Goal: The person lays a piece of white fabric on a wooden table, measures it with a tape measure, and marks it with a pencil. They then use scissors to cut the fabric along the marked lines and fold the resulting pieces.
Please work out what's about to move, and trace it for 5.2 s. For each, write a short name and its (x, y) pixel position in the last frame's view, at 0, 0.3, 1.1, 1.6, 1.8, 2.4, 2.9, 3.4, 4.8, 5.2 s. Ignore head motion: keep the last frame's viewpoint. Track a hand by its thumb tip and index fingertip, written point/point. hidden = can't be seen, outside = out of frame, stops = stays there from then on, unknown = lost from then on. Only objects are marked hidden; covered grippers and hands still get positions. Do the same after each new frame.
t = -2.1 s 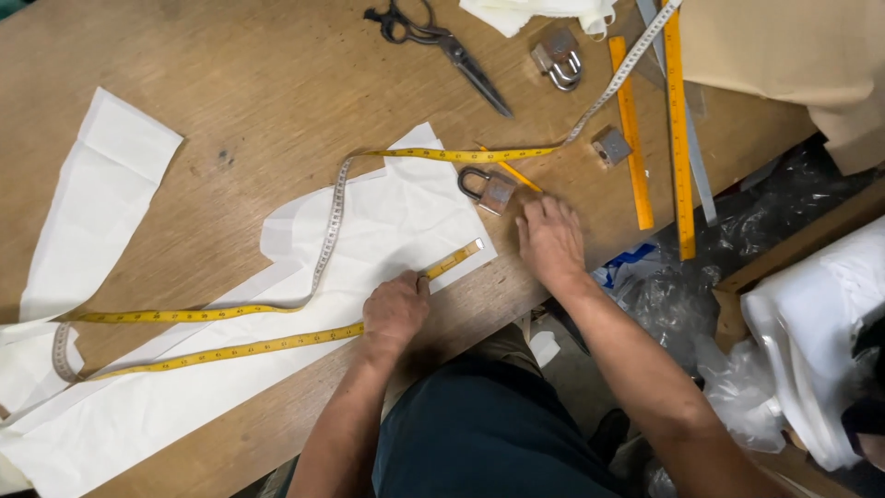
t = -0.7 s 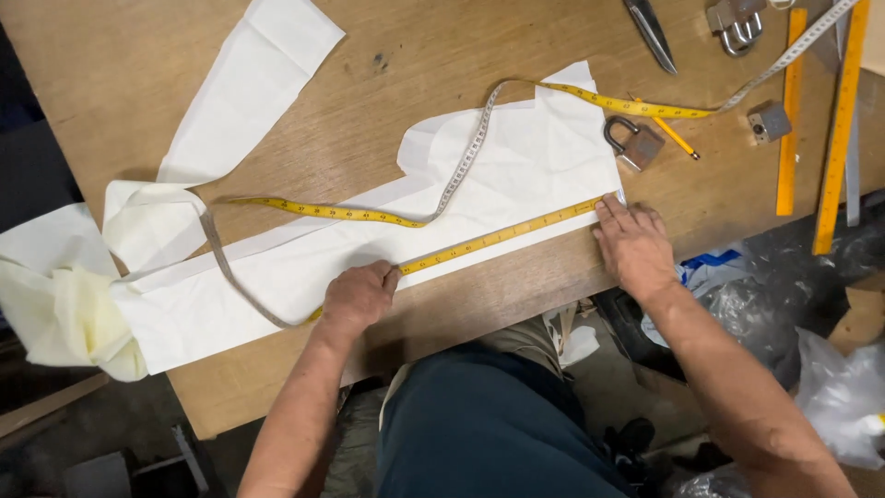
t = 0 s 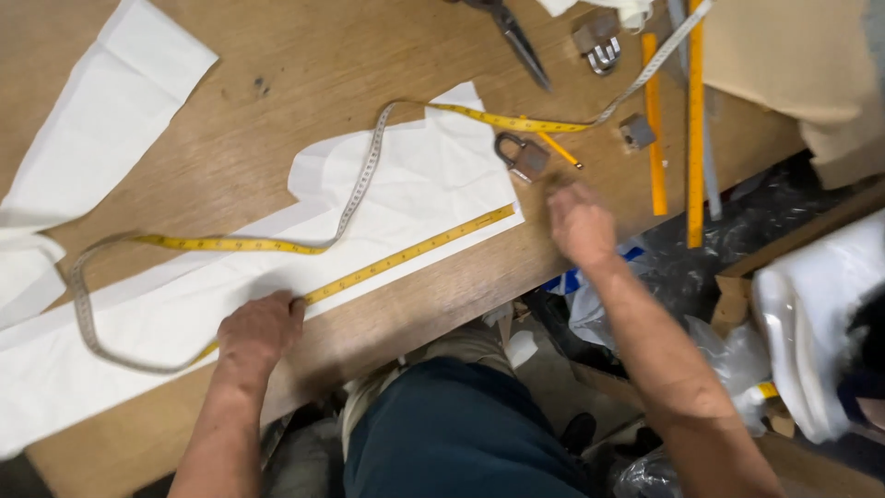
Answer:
yellow and white tape measure: (235, 243) (234, 239) (228, 243) (221, 243) (222, 243) (238, 240) (232, 239) (214, 240) (191, 212) (192, 206)
yellow pencil: (556, 147) (556, 147) (403, 308) (378, 318) (372, 314) (367, 316) (371, 314) (380, 330) (378, 339) (376, 343)
left hand: (298, 305)/(288, 308) (299, 296)/(290, 310) (284, 300)/(284, 307) (281, 300)/(282, 313) (280, 301)/(281, 313) (291, 302)/(288, 311) (290, 297)/(288, 309) (304, 360)/(312, 362) (238, 248)/(224, 236) (325, 278)/(310, 244)
right hand: (547, 199)/(553, 200) (568, 158)/(574, 157) (420, 346)/(398, 291) (380, 319)/(363, 306) (374, 313)/(354, 301) (369, 318)/(353, 302) (375, 316)/(356, 308) (372, 296)/(356, 302) (365, 350)/(372, 352) (365, 354)/(373, 358)

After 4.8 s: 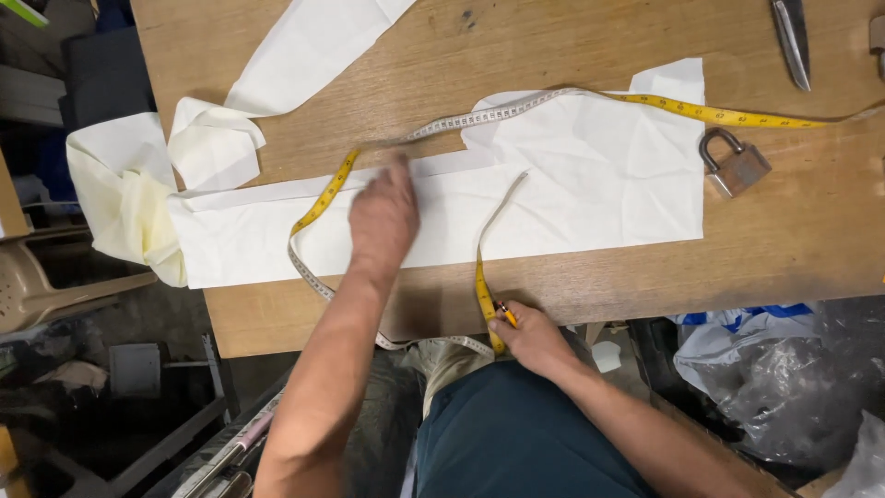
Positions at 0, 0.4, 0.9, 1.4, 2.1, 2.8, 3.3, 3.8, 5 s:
yellow and white tape measure: (380, 144) (381, 138) (382, 138) (387, 137) (385, 136) (392, 137) (395, 140) (372, 186) outside
yellow pencil: (507, 315) (504, 318) (506, 320) (510, 324) (509, 321) (528, 317) (760, 229) (652, 89) (769, 20)
rusty padlock with dark shackle: (736, 163) (736, 163) (736, 163) (736, 163) (736, 163) (736, 163) (736, 163) hidden (725, 137)
left hand: (411, 189)/(402, 174) (476, 240)/(476, 204) (470, 215)/(453, 176) (477, 215)/(474, 182) (477, 213)/(472, 179) (481, 262)/(473, 235) (387, 327)/(387, 320) (233, 50)/(226, 47) (430, 181)/(426, 154)
right hand: (491, 321)/(495, 325) (489, 324)/(494, 330) (489, 327)/(493, 329) (491, 330)/(495, 332) (491, 325)/(496, 331) (508, 315)/(509, 320) (744, 183)/(732, 187) (638, 87)/(641, 83) (722, 106)/(755, 73)

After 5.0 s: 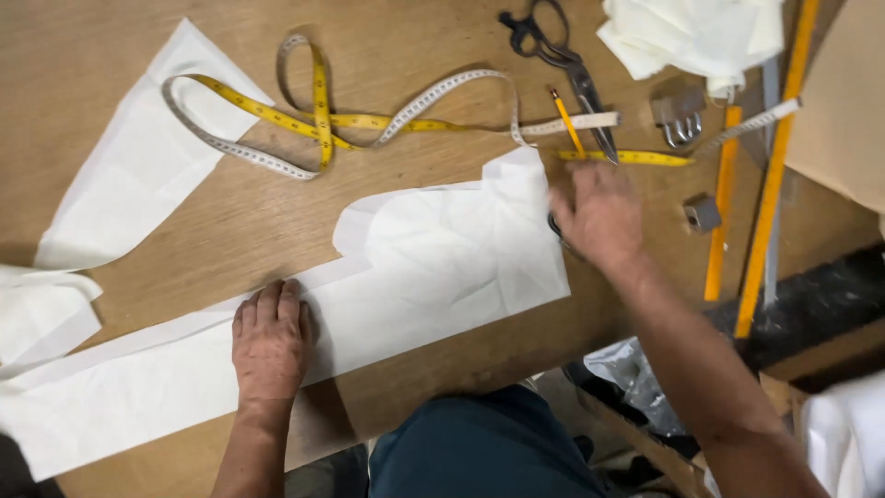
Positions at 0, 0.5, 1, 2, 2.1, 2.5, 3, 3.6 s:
long white fabric piece: (332, 315) (331, 317) (347, 314) (337, 304) (324, 308) (330, 306) (329, 312) (343, 295)
rusty padlock with dark shackle: (559, 224) (624, 224) (615, 216) stops
left hand: (302, 307)/(291, 283) (303, 307)/(291, 289) (292, 304)/(287, 307) (280, 300)/(284, 290) (280, 296)/(280, 292) (292, 294)/(283, 300) (290, 298)/(288, 301) (270, 297)/(278, 273)
right hand: (551, 198)/(570, 167) (547, 183)/(553, 170) (524, 160)/(531, 160) (530, 145)/(532, 142) (521, 152)/(526, 141) (529, 162)/(521, 144) (540, 170)/(535, 173) (526, 153)/(540, 157)

